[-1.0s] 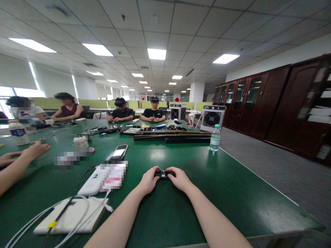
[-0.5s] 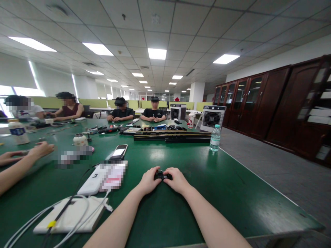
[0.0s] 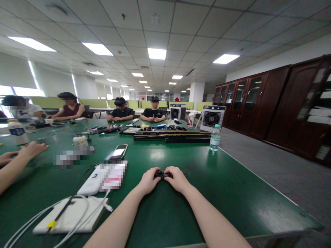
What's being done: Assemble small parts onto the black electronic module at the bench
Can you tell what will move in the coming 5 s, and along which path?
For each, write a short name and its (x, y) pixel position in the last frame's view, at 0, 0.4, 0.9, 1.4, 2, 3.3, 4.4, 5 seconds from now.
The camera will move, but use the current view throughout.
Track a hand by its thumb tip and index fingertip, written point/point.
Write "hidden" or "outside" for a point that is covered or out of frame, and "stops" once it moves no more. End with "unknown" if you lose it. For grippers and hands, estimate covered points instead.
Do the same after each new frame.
small metal part: (168, 171) (170, 170) (175, 165) (176, 163) (174, 167) (164, 175) stops
right hand: (166, 178)/(163, 175) (170, 172)/(168, 168) (174, 167)/(172, 162) (175, 165)/(174, 160) (173, 169)/(171, 165) (164, 180)/(162, 175) (171, 176)/(166, 171) (172, 175)/(166, 171)

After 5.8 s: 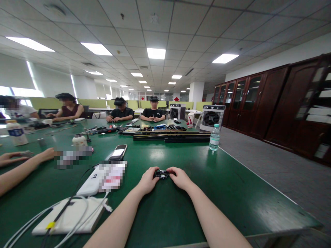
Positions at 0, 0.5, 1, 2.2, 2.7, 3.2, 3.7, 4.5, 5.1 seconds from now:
small metal part: (162, 174) (162, 174) (162, 174) (168, 171) (174, 166) (176, 163) (177, 163) (176, 163) (167, 171)
right hand: (171, 175)/(165, 172) (170, 175)/(165, 172) (170, 174)/(165, 171) (168, 174)/(166, 171) (174, 169)/(171, 164) (177, 165)/(174, 161) (177, 164)/(175, 160) (176, 165)/(174, 161) (167, 174)/(166, 170)

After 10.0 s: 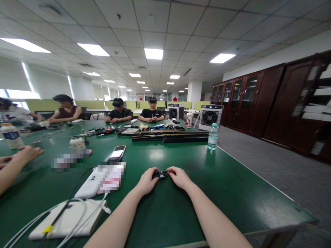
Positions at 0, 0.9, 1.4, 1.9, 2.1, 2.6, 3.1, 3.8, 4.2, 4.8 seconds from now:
small metal part: (161, 175) (161, 175) (161, 175) (161, 175) (161, 175) (161, 175) (161, 175) (162, 176) (165, 172) (169, 167)
right hand: (170, 173)/(166, 171) (170, 173)/(165, 171) (169, 173)/(165, 171) (170, 173)/(165, 171) (170, 173)/(165, 172) (169, 173)/(165, 172) (170, 173)/(165, 172) (163, 178)/(161, 173) (164, 179)/(162, 175) (170, 169)/(168, 166)

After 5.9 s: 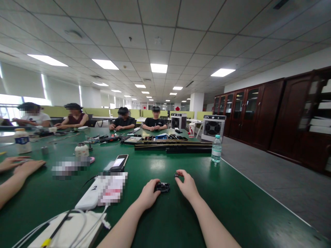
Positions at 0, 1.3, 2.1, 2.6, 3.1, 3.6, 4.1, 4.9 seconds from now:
small metal part: (176, 175) (174, 181) (164, 186) stops
right hand: (177, 178)/(176, 173) (174, 183)/(172, 179) (166, 190)/(163, 186) (165, 193)/(163, 189) (166, 193)/(162, 189) (169, 191)/(166, 183) stops

